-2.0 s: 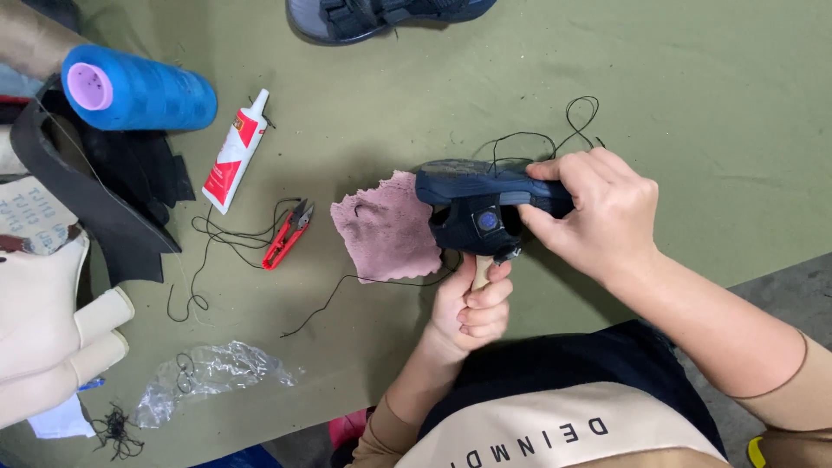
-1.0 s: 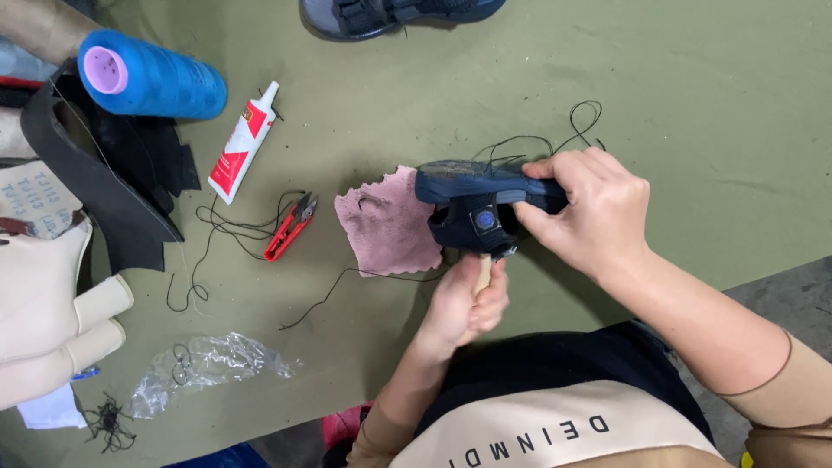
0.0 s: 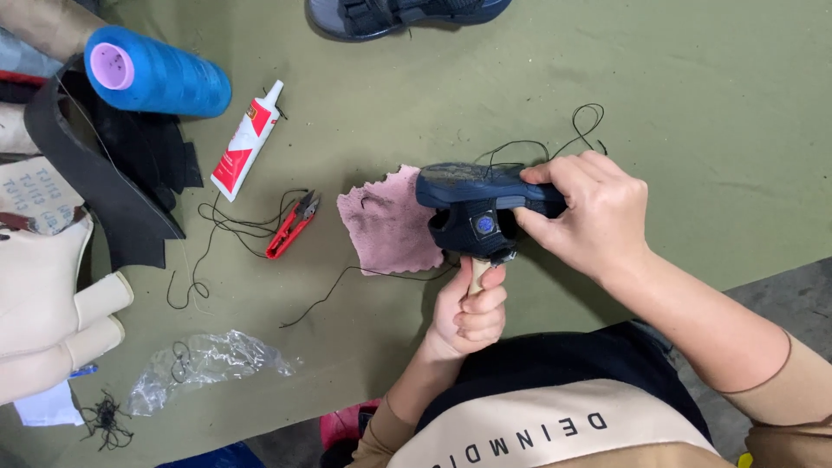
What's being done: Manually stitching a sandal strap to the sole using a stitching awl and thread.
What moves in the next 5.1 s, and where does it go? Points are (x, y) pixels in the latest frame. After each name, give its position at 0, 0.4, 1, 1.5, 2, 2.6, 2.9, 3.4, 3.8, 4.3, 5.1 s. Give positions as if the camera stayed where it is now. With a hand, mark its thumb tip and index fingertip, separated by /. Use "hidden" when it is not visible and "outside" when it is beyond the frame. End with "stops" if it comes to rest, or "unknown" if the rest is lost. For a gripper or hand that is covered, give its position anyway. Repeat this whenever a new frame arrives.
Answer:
navy blue strapped sandal: (494, 205) (492, 207) (491, 209) (490, 186) (511, 199) (520, 193) (522, 188) stops
wooden-handled stitching awl: (478, 270) (478, 272) (488, 273) (468, 261) (468, 264) (485, 292) (489, 284) (490, 284) (479, 291) stops
left hand: (465, 258)/(487, 282) (465, 261)/(487, 284) (476, 272)/(501, 291) (464, 267)/(481, 285) (469, 279)/(466, 299) (488, 310)/(471, 325) (494, 302)/(481, 314) (498, 305)/(480, 311) (484, 311)/(467, 322) (493, 305)/(472, 317) (491, 304)/(468, 315)
right hand: (522, 194)/(535, 186) (519, 195)/(535, 186) (520, 193)/(533, 181) (529, 180)/(529, 160) (543, 191)/(545, 176) (551, 198)/(557, 171) (566, 188)/(565, 168) (554, 199)/(563, 172) (551, 195)/(561, 168) (553, 192)/(564, 171) (557, 188)/(567, 171)

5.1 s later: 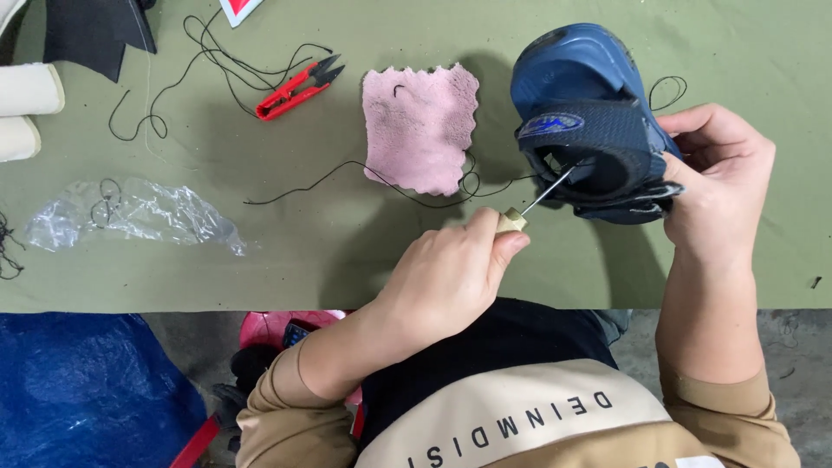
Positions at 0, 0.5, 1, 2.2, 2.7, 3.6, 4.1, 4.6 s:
navy blue strapped sandal: (594, 126) (592, 131) (581, 139) stops
wooden-handled stitching awl: (514, 220) (531, 224) (520, 212) (524, 218) (521, 225) (513, 230) (509, 229) (518, 229)
left hand: (519, 242)/(484, 248) (532, 248)/(504, 244) (526, 233)/(493, 239) (526, 239)/(494, 244) (524, 246)/(489, 249) (518, 250)/(482, 253) (513, 251)/(477, 251) (514, 253)/(481, 245)
right hand: (634, 145)/(652, 131) (624, 156)/(647, 134) (624, 160)/(639, 137) (620, 160)/(633, 140) stops

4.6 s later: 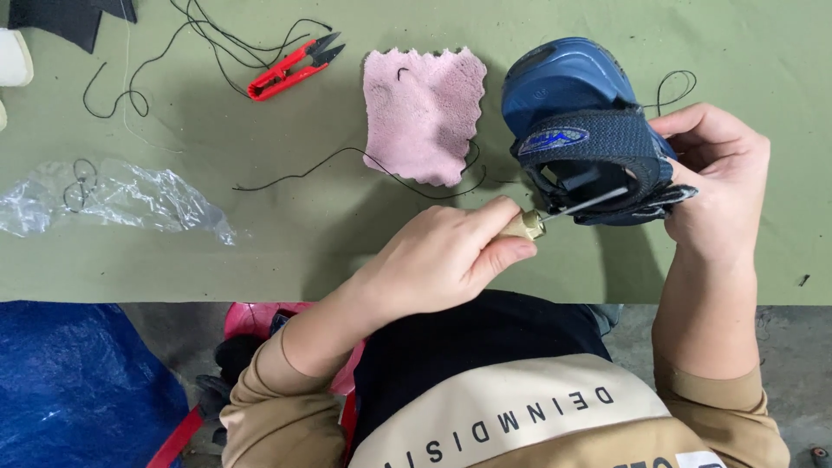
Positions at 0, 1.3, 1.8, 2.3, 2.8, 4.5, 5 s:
navy blue strapped sandal: (588, 133) (622, 114) (542, 176) (531, 173) (528, 170) (528, 244) (537, 250)
wooden-handled stitching awl: (530, 224) (127, 111) (476, 14) (466, 15) (465, 18) (516, 100) (526, 106)
long black stitching thread: (434, 198) (433, 123) (588, 168) (591, 167) (623, 150) (605, 288) (615, 277)
left hand: (527, 249)/(490, 240) (169, 112)/(138, 25) (552, 35)/(552, 62) (518, 35)/(527, 56) (525, 43)/(530, 58) (572, 162)/(552, 164) (578, 162)/(545, 164)
right hand: (629, 153)/(645, 133) (648, 152)/(679, 141) (611, 206)/(625, 156) (582, 206)/(586, 220) (534, 199)/(549, 210) (750, 319)/(744, 335) unknown

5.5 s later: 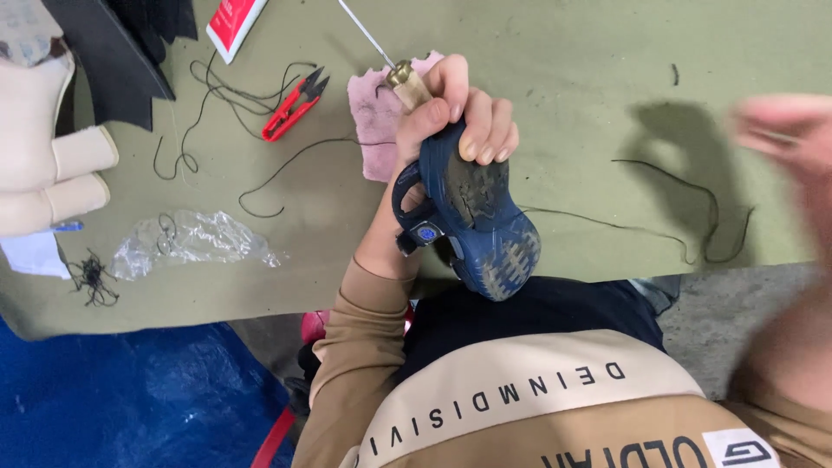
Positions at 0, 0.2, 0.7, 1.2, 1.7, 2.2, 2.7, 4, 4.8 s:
navy blue strapped sandal: (474, 214) (495, 183) (674, 44) (693, 26) (689, 36) (675, 45) outside outside (676, 8)
wooden-handled stitching awl: (403, 78) (440, 15) (460, 70) (419, 14) outside outside (367, 8) (652, 37) (527, 15)
long black stitching thread: (578, 216) (578, 216) (528, 67) (387, 162) (483, 55) (373, 154) (480, 76) (366, 152) (366, 152)
left hand: (450, 107)/(453, 118) (508, 39)/(507, 56) (499, 100)/(496, 118) outside/(465, 27) outside outside outside (526, 129)/(617, 53) (554, 44)/(537, 34)
right hand: (804, 133)/(766, 112) (533, 164)/(496, 122) (791, 0)/outside outside (773, 52)/outside (743, 62)/outside (723, 7)/outside (701, 58)/outside (660, 47)/outside

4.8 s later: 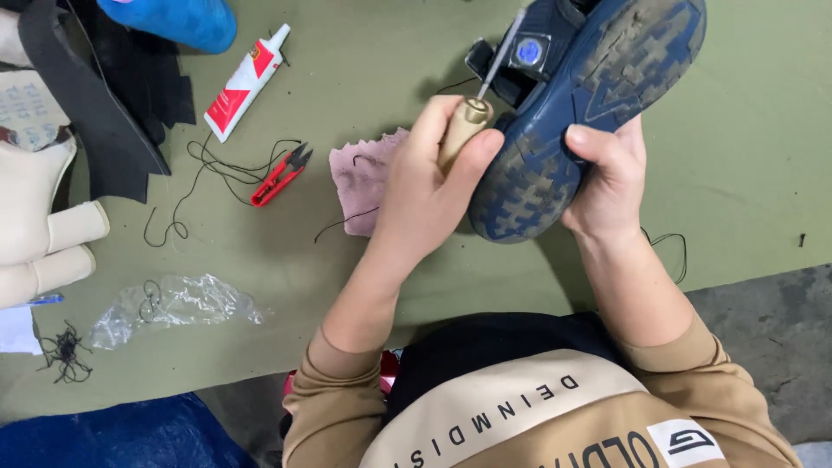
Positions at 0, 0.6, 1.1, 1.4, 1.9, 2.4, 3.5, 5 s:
navy blue strapped sandal: (578, 104) (578, 116) (545, 159) (577, 194) (502, 206) (479, 210) (475, 165) (475, 140)
wooden-handled stitching awl: (473, 114) (425, 120) (425, 94) (470, 102) (375, 161) (360, 170) (387, 215) (99, 306)
long black stitching thread: (450, 86) (450, 86) (450, 86) (450, 86) (450, 86) (450, 86) (310, 223) (358, 205)
left hand: (494, 133)/(483, 125) (449, 126)/(447, 152) (441, 97)/(461, 73) (506, 131)/(514, 50) (416, 164)/(410, 121) (398, 169)/(397, 135) (407, 176)/(409, 158) (130, 283)/(111, 273)
right hand: (571, 130)/(589, 66) (570, 110)/(585, 68) (582, 143)/(548, 174) (531, 167)/(480, 159) (496, 191)/(479, 175) (500, 198)/(499, 186) (491, 180)/(499, 154) (506, 133)/(499, 121)

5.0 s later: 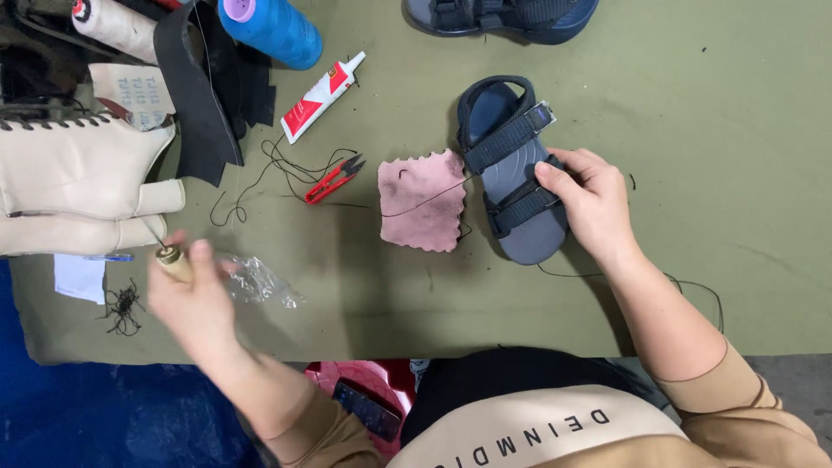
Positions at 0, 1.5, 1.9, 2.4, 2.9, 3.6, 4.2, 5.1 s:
navy blue strapped sandal: (511, 169) (509, 167) (517, 163) (516, 170) (515, 173) (513, 177) (515, 187) (522, 177)
wooden-handled stitching awl: (172, 259) hidden hidden hidden hidden hidden (479, 132) (505, 136)
long black stitching thread: (397, 213) (404, 181) stops
left hand: (199, 245)/(186, 235) (442, 134)/(460, 159) (471, 119)/(482, 150) (487, 117)/(494, 147) (483, 114)/(489, 147) (486, 112)/(488, 147) (510, 113)/(508, 150) (537, 117)/(535, 150)
right hand: (540, 166)/(536, 155) (510, 148)/(533, 127) (518, 145)/(535, 124) (522, 144)/(534, 122) (521, 143)/(532, 123) (522, 144)/(531, 123) (527, 142)/(531, 122) (489, 151)/(473, 135)

